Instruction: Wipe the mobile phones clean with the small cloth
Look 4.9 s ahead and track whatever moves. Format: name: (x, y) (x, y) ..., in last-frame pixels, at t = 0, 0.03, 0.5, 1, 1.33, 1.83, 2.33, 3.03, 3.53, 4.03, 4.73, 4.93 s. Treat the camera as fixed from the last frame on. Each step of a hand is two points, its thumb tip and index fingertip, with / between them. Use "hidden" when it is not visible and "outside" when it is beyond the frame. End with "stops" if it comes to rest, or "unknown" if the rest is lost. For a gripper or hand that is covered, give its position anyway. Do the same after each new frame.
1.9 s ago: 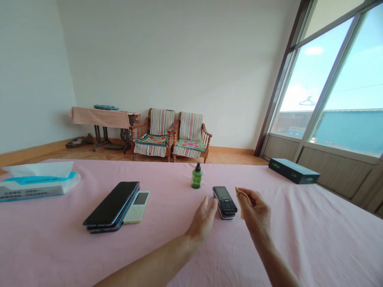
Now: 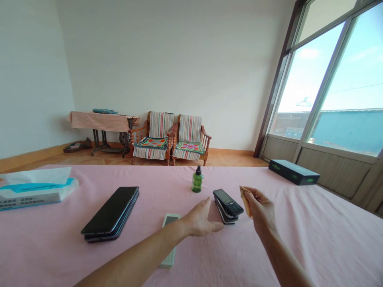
white keypad phone: (169, 239) (169, 239) (169, 239) (169, 239) (169, 239) (169, 239) (169, 239) (169, 239) (167, 244) (167, 250) (172, 255) (173, 253)
small orange cloth: hidden hidden (240, 208) (238, 208) (238, 208) (237, 204) (239, 205) (192, 215) (174, 219) (178, 248) (170, 230) (180, 229)

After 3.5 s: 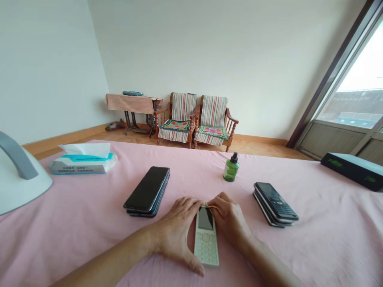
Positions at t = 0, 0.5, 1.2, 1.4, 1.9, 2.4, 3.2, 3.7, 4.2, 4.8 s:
white keypad phone: (206, 234) (208, 242) (214, 248) (215, 246) (214, 247) (215, 246) stops
small orange cloth: (209, 206) (219, 241) (206, 217) (216, 218) (207, 215) (216, 216) (211, 215) (214, 215) (215, 215) (228, 220)
left hand: (201, 274)/(207, 202) outside/(207, 201) outside/(209, 220) outside/(208, 221) outside/(208, 219) outside/(207, 216) outside/(209, 219) outside/(208, 215) outside/(209, 217) outside/(208, 208)
right hand: (213, 206)/(206, 208) (221, 242)/(212, 247) (212, 219)/(205, 225) (217, 219)/(208, 223) (213, 218)/(204, 223) (218, 216)/(210, 220) (217, 215)/(208, 220) (219, 215)/(210, 219) (217, 216)/(209, 218) (228, 213)/(223, 217)

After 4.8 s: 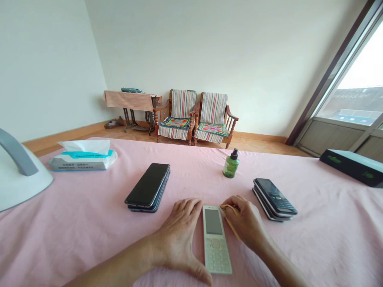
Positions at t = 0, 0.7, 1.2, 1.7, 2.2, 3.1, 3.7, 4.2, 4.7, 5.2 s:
white keypad phone: (216, 238) (216, 223) (216, 234) (216, 236) (217, 236) (217, 239) (217, 238) (217, 235) stops
small orange cloth: (228, 215) (232, 213) (219, 208) (209, 208) (215, 208) (208, 225) (206, 214) (221, 227) (217, 233) (221, 219)
left hand: outside/(208, 203) (215, 266)/(206, 190) (212, 278)/(205, 203) (215, 280)/(208, 207) (215, 281)/(205, 206) (216, 281)/(209, 207) (216, 278)/(209, 206) (214, 279)/(206, 204) stops
right hand: (228, 208)/(223, 212) (229, 204)/(224, 202) (222, 209)/(215, 212) (216, 208)/(208, 215) (218, 208)/(210, 212) (215, 224)/(202, 232) (213, 219)/(202, 222) (227, 231)/(216, 237) (229, 236)/(214, 241) (226, 222)/(214, 227)

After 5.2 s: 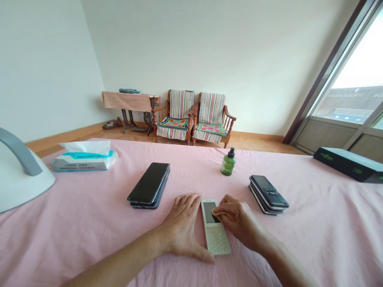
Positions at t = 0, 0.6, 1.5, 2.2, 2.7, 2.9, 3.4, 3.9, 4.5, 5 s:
small orange cloth: (218, 214) (222, 219) (222, 209) (216, 203) (208, 201) (209, 202) (211, 201) (213, 216) (208, 204) (206, 203)
left hand: (214, 266)/(206, 199) (214, 266)/(205, 199) (214, 265)/(204, 198) (215, 264)/(213, 226) (212, 261)/(212, 226) (213, 258)/(212, 225) (213, 260)/(212, 225) (212, 263)/(209, 210) (209, 256)/(209, 201) (209, 255)/(206, 191)
right hand: (223, 216)/(212, 221) (224, 217)/(215, 222) (226, 210)/(218, 213) (219, 203)/(214, 210) (212, 202)/(206, 209) (213, 202)/(205, 208) (216, 201)/(209, 207) (219, 220)/(212, 228) (213, 207)/(206, 214) (213, 207)/(205, 213)

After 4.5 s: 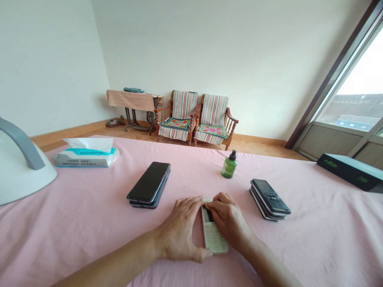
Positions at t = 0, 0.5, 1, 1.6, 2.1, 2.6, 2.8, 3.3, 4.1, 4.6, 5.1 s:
small orange cloth: (208, 206) (206, 205) (207, 211) (206, 220) (208, 223) (212, 209) (213, 213) (215, 224) (211, 223) (217, 221) (215, 227)
left hand: (207, 260)/(209, 203) (207, 259)/(207, 193) (207, 259)/(207, 192) (207, 261)/(207, 194) (206, 262)/(207, 195) (208, 262)/(207, 195) (207, 260)/(208, 196) (209, 264)/(208, 196) (208, 265)/(208, 197) (213, 262)/(207, 193) (213, 264)/(209, 197)
right hand: (213, 210)/(206, 216) (213, 209)/(204, 215) (212, 213)/(204, 217) (212, 220)/(204, 225) (217, 224)/(207, 226) (217, 211)/(207, 212) (213, 212)/(203, 213) (224, 225)/(213, 229) (221, 226)/(206, 227) (223, 224)/(209, 225) (226, 230)/(211, 235)

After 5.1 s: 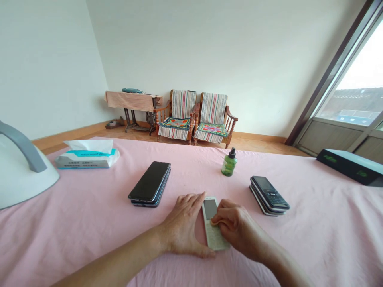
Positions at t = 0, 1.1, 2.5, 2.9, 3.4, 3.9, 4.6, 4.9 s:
small orange cloth: (215, 223) (222, 224) (214, 226) (216, 226) (209, 224) (212, 225) (236, 225) (224, 227)
right hand: (226, 226)/(211, 231) (228, 227)/(214, 231) (223, 229)/(208, 234) (225, 229)/(210, 234) (222, 228)/(205, 233) (223, 229)/(208, 233) (236, 225)/(225, 230) (232, 229)/(219, 235)

